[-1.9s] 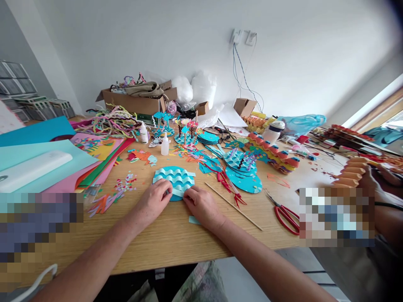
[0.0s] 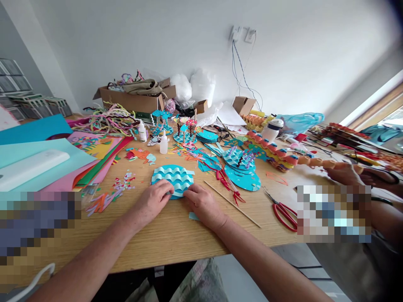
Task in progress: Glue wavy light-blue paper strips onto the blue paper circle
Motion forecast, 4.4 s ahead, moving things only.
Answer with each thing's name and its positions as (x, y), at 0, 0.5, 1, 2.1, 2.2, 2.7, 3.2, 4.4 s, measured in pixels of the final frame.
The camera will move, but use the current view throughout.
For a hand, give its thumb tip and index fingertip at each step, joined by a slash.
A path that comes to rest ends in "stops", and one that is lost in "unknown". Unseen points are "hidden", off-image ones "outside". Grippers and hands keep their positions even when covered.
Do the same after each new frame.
long wooden skewer: (232, 204) (232, 204) (232, 204) (232, 204) (232, 204) (231, 203) (233, 202) (202, 238)
left hand: (168, 193)/(173, 197) (168, 193)/(173, 197) (169, 193)/(173, 197) (161, 189)/(164, 192) (155, 193)/(158, 198) (152, 200)/(163, 197) (154, 201)/(165, 197) (154, 202)/(166, 193)
right hand: (188, 196)/(184, 200) (188, 198)/(182, 201) (187, 198)/(181, 202) (200, 197)/(195, 199) (212, 195)/(210, 198) (233, 201)/(231, 206) (239, 203)/(236, 208) (198, 237)/(188, 226)

